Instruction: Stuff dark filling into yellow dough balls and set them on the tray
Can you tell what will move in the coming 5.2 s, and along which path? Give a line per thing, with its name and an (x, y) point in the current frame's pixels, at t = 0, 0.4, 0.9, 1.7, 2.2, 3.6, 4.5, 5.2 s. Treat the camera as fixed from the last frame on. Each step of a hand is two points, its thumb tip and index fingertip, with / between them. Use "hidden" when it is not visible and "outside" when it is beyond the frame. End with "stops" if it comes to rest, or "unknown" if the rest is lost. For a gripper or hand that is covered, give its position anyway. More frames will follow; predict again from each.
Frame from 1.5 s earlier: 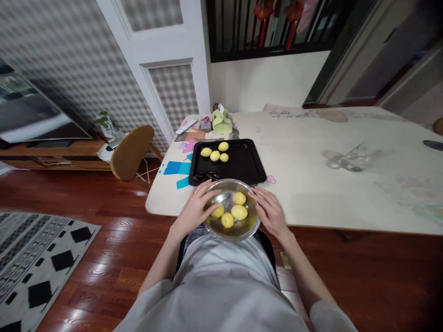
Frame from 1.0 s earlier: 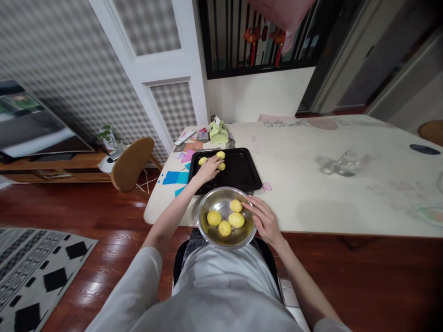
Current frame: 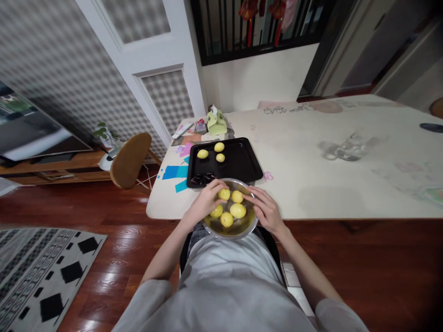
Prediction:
yellow ball: (203, 154) (203, 154) (203, 154) (203, 154) (212, 190) (214, 199) stops
left hand: (225, 200)/(230, 192) (226, 202)/(230, 193) (229, 201)/(233, 179) (205, 158)/(208, 150) (215, 195)/(220, 186) (212, 202)/(222, 197) (217, 210)/(228, 202) (215, 207)/(225, 200)
right hand: (253, 206)/(242, 196) (253, 206)/(242, 197) (253, 206)/(242, 196) (253, 207)/(242, 196) (253, 206)/(242, 197) (254, 206)/(242, 196) (256, 204)/(244, 195) (219, 161)/(217, 158)

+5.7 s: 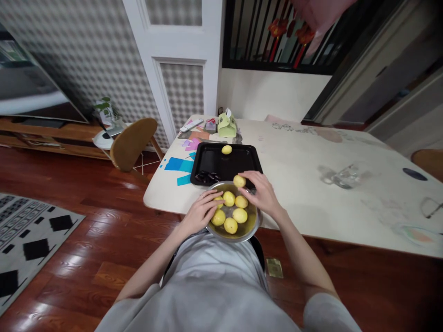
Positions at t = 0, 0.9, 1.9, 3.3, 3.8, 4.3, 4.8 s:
small yellow ball: (239, 181) (228, 209) stops
yellow ball: (227, 149) (227, 149) (227, 149) (243, 189) (238, 190) stops
left hand: (217, 207)/(228, 202) (217, 207)/(228, 202) (214, 214)/(230, 210) (214, 213)/(230, 209) (215, 213)/(230, 209) (217, 212)/(231, 209) (195, 178)/(197, 174)
right hand: (239, 187)/(237, 176) (230, 213)/(227, 204) (238, 181)/(229, 174) (243, 196)/(240, 182) (239, 198)/(235, 181) (253, 208)/(247, 199) (254, 212)/(244, 203)

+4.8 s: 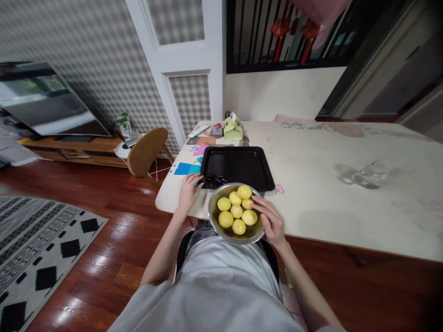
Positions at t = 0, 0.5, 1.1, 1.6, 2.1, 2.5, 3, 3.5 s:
dark oblong pieces: hidden hidden hidden (209, 181) (233, 200) stops
left hand: (203, 182)/(204, 177) (203, 181)/(207, 179) (204, 181)/(208, 181) (206, 184)/(209, 183) (231, 202)/(234, 200) (231, 206)/(233, 203) (217, 187)/(221, 186) (210, 176)/(215, 175)

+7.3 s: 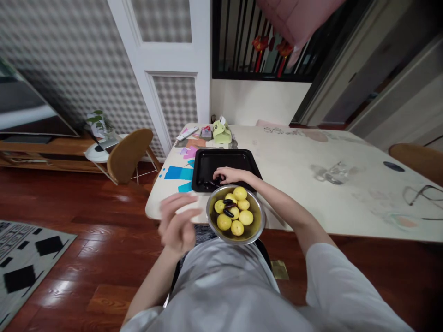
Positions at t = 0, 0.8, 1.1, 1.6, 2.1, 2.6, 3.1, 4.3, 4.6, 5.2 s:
dark oblong pieces: (218, 179) (245, 177) (243, 216) (238, 220) stops
dark oblong pieces: hidden hidden hidden hidden hidden hidden (204, 183) (237, 208) stops
left hand: (201, 212)/(209, 204) (219, 211)/(226, 210) (216, 210)/(226, 210) (228, 223)/(234, 222) (229, 223)/(239, 220) (228, 222)/(238, 218) (201, 185)/(205, 181) (234, 206)/(243, 211) (232, 207)/(241, 212) (202, 183)/(205, 181)
right hand: (221, 184)/(214, 181) (243, 182)/(238, 179) (244, 221)/(236, 217) (239, 225)/(230, 216) (246, 223)/(236, 213) (249, 220)/(238, 211) (261, 211)/(253, 204) stops

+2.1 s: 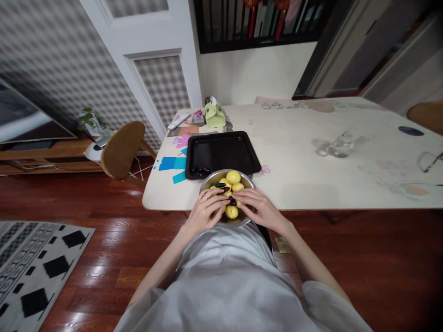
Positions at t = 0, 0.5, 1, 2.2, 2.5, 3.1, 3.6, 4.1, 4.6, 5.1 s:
dark oblong pieces: hidden hidden (196, 171) (231, 192) (234, 191) (233, 190) (233, 190) (233, 190) hidden hidden
dark oblong pieces: hidden hidden hidden hidden hidden (197, 174) (196, 175) (195, 175) (227, 192) (228, 193)
left hand: (223, 207)/(233, 203) (222, 206)/(232, 201) (193, 173)/(198, 168) (228, 191)/(238, 194) (227, 192)/(237, 196) (195, 171)/(199, 168) (200, 173)/(200, 174) (195, 173)/(199, 171) (225, 192)/(227, 194) (218, 187)/(222, 188)
right hand: (240, 205)/(230, 197) (243, 203)/(232, 195) (256, 193)/(247, 186) stops

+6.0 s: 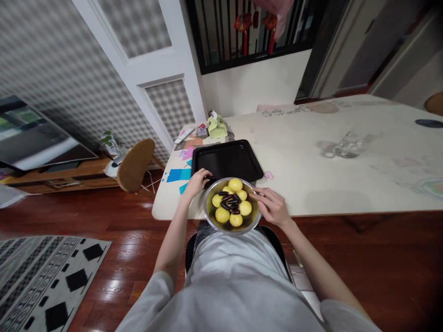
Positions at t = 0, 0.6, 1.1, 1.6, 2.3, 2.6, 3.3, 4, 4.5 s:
dark oblong pieces: (209, 178) (210, 179) (225, 196) (228, 197) (230, 198) hidden hidden hidden hidden
dark oblong pieces: hidden hidden (206, 182) (206, 182) (205, 183) (206, 181) (214, 189) (225, 199) (227, 202)
left hand: (208, 179)/(213, 178) (210, 180)/(212, 179) (225, 197)/(228, 195) (224, 196)/(228, 197) (208, 182)/(211, 181) (208, 183)/(211, 183) (214, 191)/(218, 191) (224, 210)/(227, 210) (224, 205)/(229, 208)

